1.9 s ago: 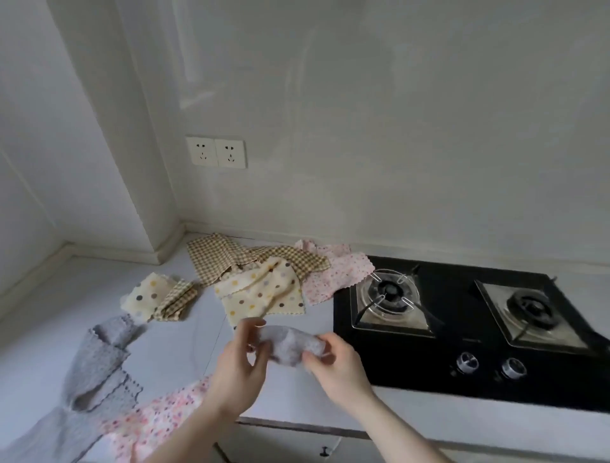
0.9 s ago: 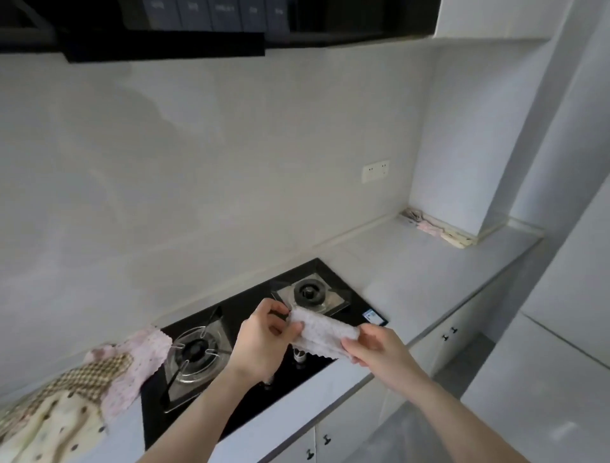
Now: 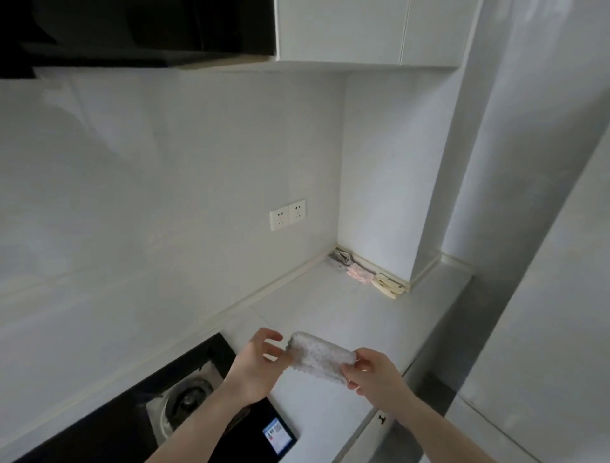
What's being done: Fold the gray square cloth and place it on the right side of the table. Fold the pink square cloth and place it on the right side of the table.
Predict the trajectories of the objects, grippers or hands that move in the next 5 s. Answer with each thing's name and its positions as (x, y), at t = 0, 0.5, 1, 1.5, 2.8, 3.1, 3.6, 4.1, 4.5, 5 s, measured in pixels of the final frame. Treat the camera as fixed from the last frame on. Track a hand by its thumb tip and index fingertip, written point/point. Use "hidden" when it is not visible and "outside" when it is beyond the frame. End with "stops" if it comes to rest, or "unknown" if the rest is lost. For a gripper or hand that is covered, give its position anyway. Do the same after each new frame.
gray patterned square cloth: (321, 357) (395, 293) (419, 279) (421, 277) (426, 281) hidden hidden hidden hidden hidden
left hand: (293, 354)/(282, 342) (308, 307)/(307, 298) (319, 298)/(318, 289) (333, 298)/(331, 290) (282, 381)/(272, 372) outside unknown
right hand: (342, 369)/(347, 377) (407, 320)/(406, 321) (412, 304)/(417, 311) (419, 309)/(428, 304) (312, 347)/(299, 336) outside outside unknown

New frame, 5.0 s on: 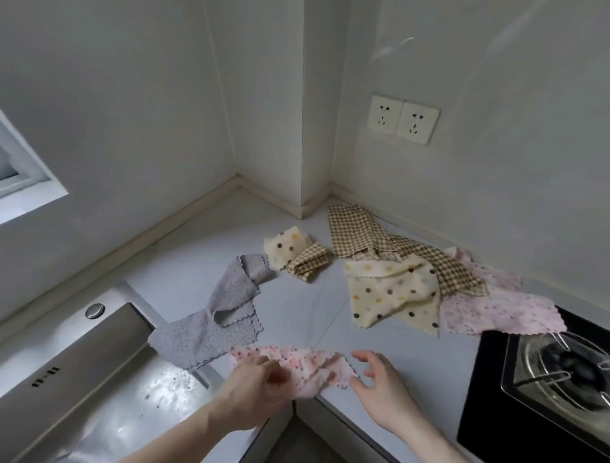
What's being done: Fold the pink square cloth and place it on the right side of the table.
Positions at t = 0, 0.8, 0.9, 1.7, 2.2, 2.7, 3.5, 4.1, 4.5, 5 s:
pink floral square cloth: (297, 369) (309, 351) (310, 362) (361, 442) (376, 396) (378, 366) (372, 382) (374, 364) (377, 367) (374, 369)
left hand: (288, 397)/(282, 386) (285, 363)/(281, 371) (280, 364)/(276, 375) (312, 437)/(285, 444) (329, 362)/(330, 374) (326, 352)/(343, 346) (318, 397)/(319, 395) (328, 371)/(328, 349) (327, 372)/(327, 350) (324, 373)/(325, 353)
right hand: (352, 378)/(352, 356) (344, 362)/(345, 365) (349, 366)/(348, 368) outside (454, 412)/(451, 421) (443, 384)/(438, 388) (423, 449)/(415, 452) (420, 400)/(434, 388) (416, 405)/(429, 396) (403, 390)/(410, 380)

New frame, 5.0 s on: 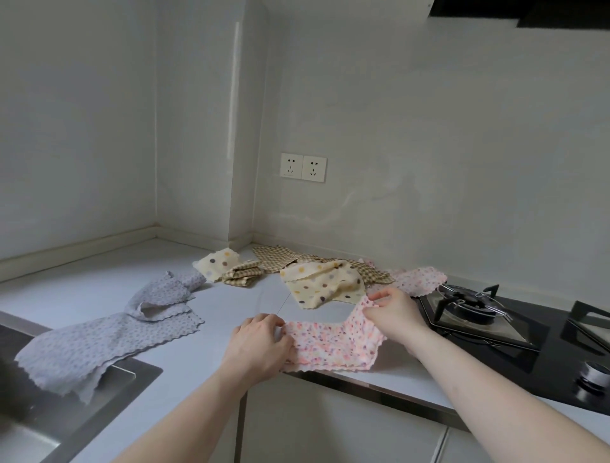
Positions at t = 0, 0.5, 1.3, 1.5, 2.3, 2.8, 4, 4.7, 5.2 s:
pink floral square cloth: (334, 344) (307, 350) (314, 342) (314, 344) (328, 335) (332, 327) (317, 331) (319, 339) (320, 339)
left hand: (287, 331)/(283, 322) (270, 330)/(280, 323) (301, 338)/(285, 320) (301, 340)/(286, 319) (306, 330)/(304, 321) (322, 354)/(323, 341) (296, 337)/(307, 332) (306, 333)/(299, 343) (304, 343)/(295, 302)
right hand: (368, 311)/(370, 299) (308, 322)/(310, 306) (324, 316)/(329, 315) (323, 323)/(328, 326) (341, 320)/(353, 319) (350, 323)/(343, 306) (334, 340)/(323, 344) (338, 332)/(337, 339) (328, 339)/(328, 327)

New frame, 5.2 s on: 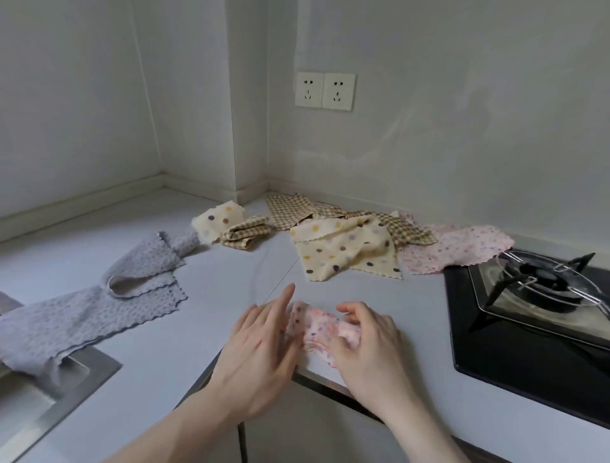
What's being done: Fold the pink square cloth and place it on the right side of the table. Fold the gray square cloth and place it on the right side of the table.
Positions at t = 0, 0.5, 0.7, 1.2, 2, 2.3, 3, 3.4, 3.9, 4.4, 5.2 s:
pink floral square cloth: (320, 330) outside hidden hidden hidden hidden hidden hidden outside outside hidden
left hand: (298, 335)/(291, 281) (329, 283)/(321, 248) (448, 105)/(398, 152) unknown
right hand: (330, 331)/(335, 313) (393, 309)/(376, 278) (523, 187)/(495, 140) unknown

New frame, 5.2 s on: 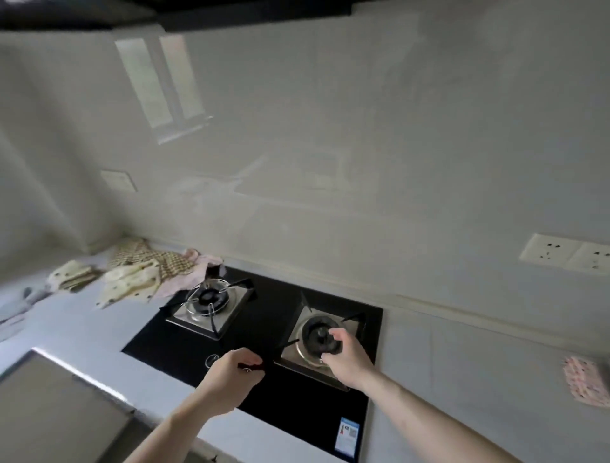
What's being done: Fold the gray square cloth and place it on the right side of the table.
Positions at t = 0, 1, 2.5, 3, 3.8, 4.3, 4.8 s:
gray square cloth with red motif: (10, 327) (10, 327) outside outside (12, 350) (85, 347) (134, 331)
left hand: (261, 376)/(262, 366) outside outside outside outside (9, 312)/(8, 313) (31, 347)/(37, 341)
right hand: (320, 358)/(327, 336) outside outside outside outside (12, 325)/(19, 322) (57, 342)/(48, 345)

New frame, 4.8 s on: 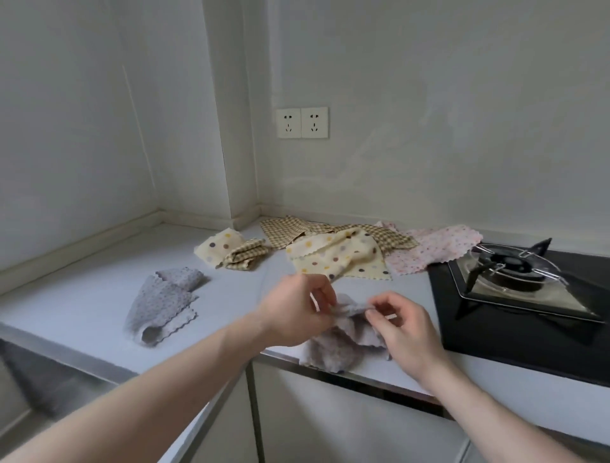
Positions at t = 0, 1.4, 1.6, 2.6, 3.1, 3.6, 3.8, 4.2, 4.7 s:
gray square cloth with red motif: (343, 337) (341, 321) (348, 307) (349, 351) (359, 342) (354, 337) (354, 331) (339, 332) (307, 339)
left hand: (325, 318)/(333, 307) (295, 223)/(295, 231) (293, 228)/(295, 245) (291, 342)/(293, 342) (309, 323)/(301, 298) (304, 317)/(297, 295) (297, 320)/(293, 297) (288, 316)/(292, 298) (275, 312)/(290, 300)
right hand: (368, 312)/(366, 313) (424, 243)/(410, 252) (420, 233)/(412, 244) (408, 369)/(412, 374) (400, 338)/(421, 299) (403, 333)/(411, 333) (405, 315)/(410, 315) (374, 294)/(383, 283) (308, 310)/(316, 294)

